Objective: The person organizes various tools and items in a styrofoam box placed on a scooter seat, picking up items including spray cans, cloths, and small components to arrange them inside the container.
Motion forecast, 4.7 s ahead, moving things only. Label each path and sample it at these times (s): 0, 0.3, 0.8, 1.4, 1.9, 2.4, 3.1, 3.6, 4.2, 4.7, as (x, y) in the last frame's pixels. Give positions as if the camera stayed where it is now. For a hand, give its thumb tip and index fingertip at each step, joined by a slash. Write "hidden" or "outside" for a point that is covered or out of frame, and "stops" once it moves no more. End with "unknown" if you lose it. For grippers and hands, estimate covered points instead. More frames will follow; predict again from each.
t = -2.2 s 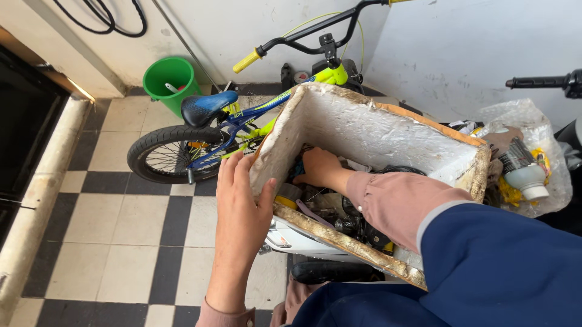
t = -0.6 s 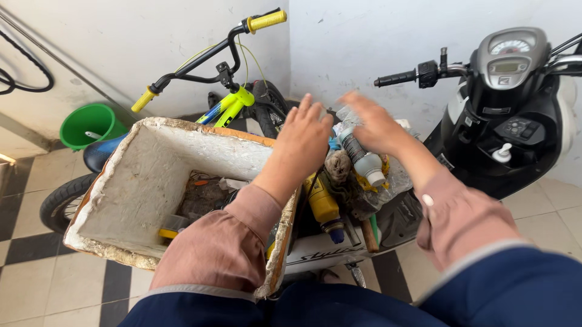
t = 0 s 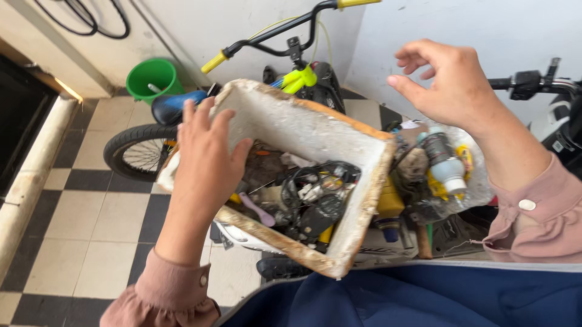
white styrofoam box: (282, 177) (282, 177) (280, 159) (278, 157) (271, 166) (270, 166) (269, 168) (270, 166) stops
lilac plastic-handled tool: (257, 210) (257, 210) (257, 210) (253, 182) (268, 162) (269, 178) (244, 135) (248, 124) (337, 100) (361, 111)
crumpled clear plastic bag: hidden hidden hidden (278, 203) (278, 203) (278, 203) (271, 162) (267, 147) (263, 144) (259, 140)
left hand: (249, 145)/(235, 113) (199, 151)/(168, 123) (196, 170)/(172, 135) (193, 174)/(169, 136) (192, 176)/(167, 142) (191, 172)/(164, 140) (190, 170)/(164, 139) (195, 163)/(170, 135) (281, 169)/(278, 161) (328, 184)/(332, 172)
right hand: (392, 80)/(398, 54) (287, 145)/(289, 132) (258, 186)/(258, 176) (263, 178)/(272, 173) (283, 169)/(292, 163) (291, 177)/(294, 173) (266, 130)/(272, 129) (259, 129)/(273, 118) (342, 137)/(349, 107) (349, 156)/(371, 127)

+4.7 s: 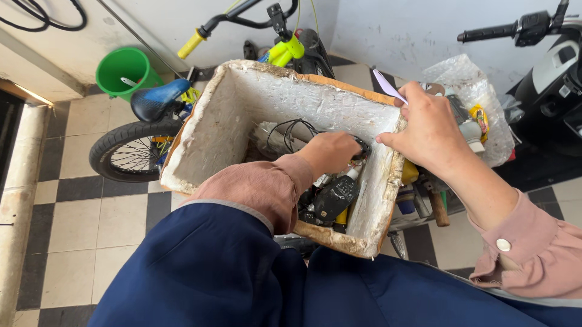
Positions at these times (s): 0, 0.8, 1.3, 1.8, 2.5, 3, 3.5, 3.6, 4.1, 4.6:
lilac plastic-handled tool: (388, 86) (372, 97) (373, 96) (373, 97) (375, 101) stops
black power adapter with cord: (335, 197) (335, 197) (325, 207) (341, 195) (317, 122) (310, 133) stops
tangle of black cables with metal fitting: (314, 186) (314, 186) (314, 186) (314, 186) (314, 186) (314, 186) (314, 186) (314, 186) (305, 152) (296, 151)
clear packet with white part: hidden (348, 172) (348, 172) (348, 172) (348, 172) (348, 172) (348, 172) (348, 172) (348, 172) (343, 187)
black and chrome component: (360, 148) (360, 148) (360, 148) (360, 148) (360, 148) (360, 148) (353, 143) (344, 141) (304, 132) (308, 133)
left hand: (347, 168)/(349, 155) (334, 184)/(333, 170) (338, 187)/(335, 177) (347, 183)/(342, 162) (305, 115)/(295, 113) (302, 117)/(277, 112) (351, 171)/(355, 164) (347, 171)/(352, 160) (326, 152)/(327, 152) (352, 174)/(351, 168)
right hand: (376, 138)/(398, 102) (374, 144)/(394, 106) (377, 144)/(394, 111) (378, 145)/(395, 113) (380, 148)/(395, 117) (379, 149)/(397, 116) (380, 148)/(396, 118) (379, 149)/(397, 118) (378, 149)/(397, 120) (380, 145)/(397, 115)

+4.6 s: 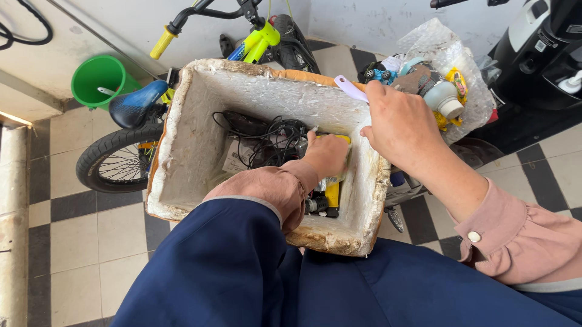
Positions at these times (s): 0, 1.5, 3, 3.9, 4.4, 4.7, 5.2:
white styrofoam box: (271, 156) (268, 156) (271, 158) (292, 165) (289, 165) stops
lilac plastic-handled tool: (351, 88) (347, 89) (349, 97) (259, 151) (248, 193) (241, 159) (243, 135)
crumpled clear plastic bag: (247, 136) (247, 136) (247, 136) (247, 136) (247, 136) (236, 167) (174, 146)
yellow bottle with black cap: (333, 186) (325, 153) (332, 149) stops
clear packet with white part: (331, 180) (227, 137) (227, 137) (227, 137) (227, 137) (227, 137) hidden
left hand: (340, 165)/(338, 158) (325, 204)/(326, 197) (314, 143)/(304, 117) (214, 189)/(185, 144) (208, 193)/(169, 141) (204, 193)/(165, 142) (238, 191)/(193, 164)
right hand: (361, 133)/(374, 100) (360, 131)/(372, 103) (354, 136)/(374, 99) (282, 157)/(282, 153) (260, 206)/(263, 187) (244, 173)/(255, 174) (220, 138)/(228, 143)

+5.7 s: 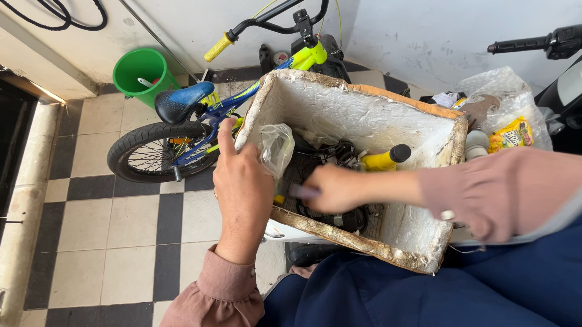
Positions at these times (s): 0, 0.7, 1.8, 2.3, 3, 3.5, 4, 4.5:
white styrofoam box: (346, 171) (344, 172) (339, 175) (340, 167) (337, 164) (334, 168) stops
lilac plastic-handled tool: (305, 192) hidden hidden (356, 195) (351, 210) (348, 219) (380, 206) (347, 192)
crumpled clear plastic bag: (276, 150) (272, 149) (263, 152) (276, 155) (273, 157) (266, 157) (264, 157) (271, 156)
small jar with yellow lid: (279, 195) hidden (294, 192) (366, 205) (369, 197) (371, 193) stops
tangle of black cables with metal fitting: (336, 177) (336, 177) (336, 177) (336, 177) (336, 177) (316, 169) (309, 178) (315, 176)
left hand: (253, 162)/(254, 157) (253, 160)/(253, 151) (249, 167)/(248, 162) (256, 166)/(255, 165) (251, 172)/(252, 170) (253, 168)/(252, 167) (249, 170)/(249, 170) (257, 168)/(256, 166)
right hand: (310, 202)/(314, 202) (290, 201)/(292, 200) (305, 206)/(297, 201) (383, 217)/(380, 197) (363, 226)/(358, 201) (310, 207)/(319, 211) (350, 221)/(363, 219) (321, 183)/(327, 183)

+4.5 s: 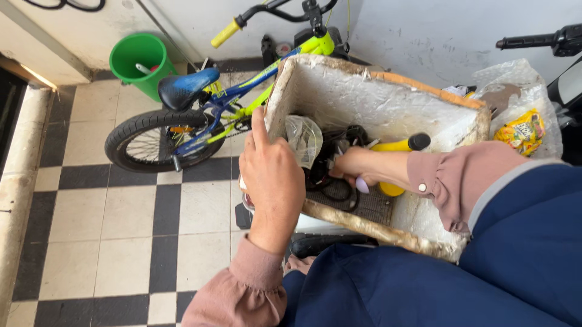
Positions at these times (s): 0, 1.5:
lilac plastic-handled tool: (361, 184) (491, 77)
crumpled clear plastic bag: (303, 140) (304, 158)
tangle of black cables with metal fitting: (335, 165) (393, 181)
left hand: (282, 153)/(281, 152) (414, 147)/(403, 103)
right hand: (334, 174)/(340, 174) (492, 97)/(497, 70)

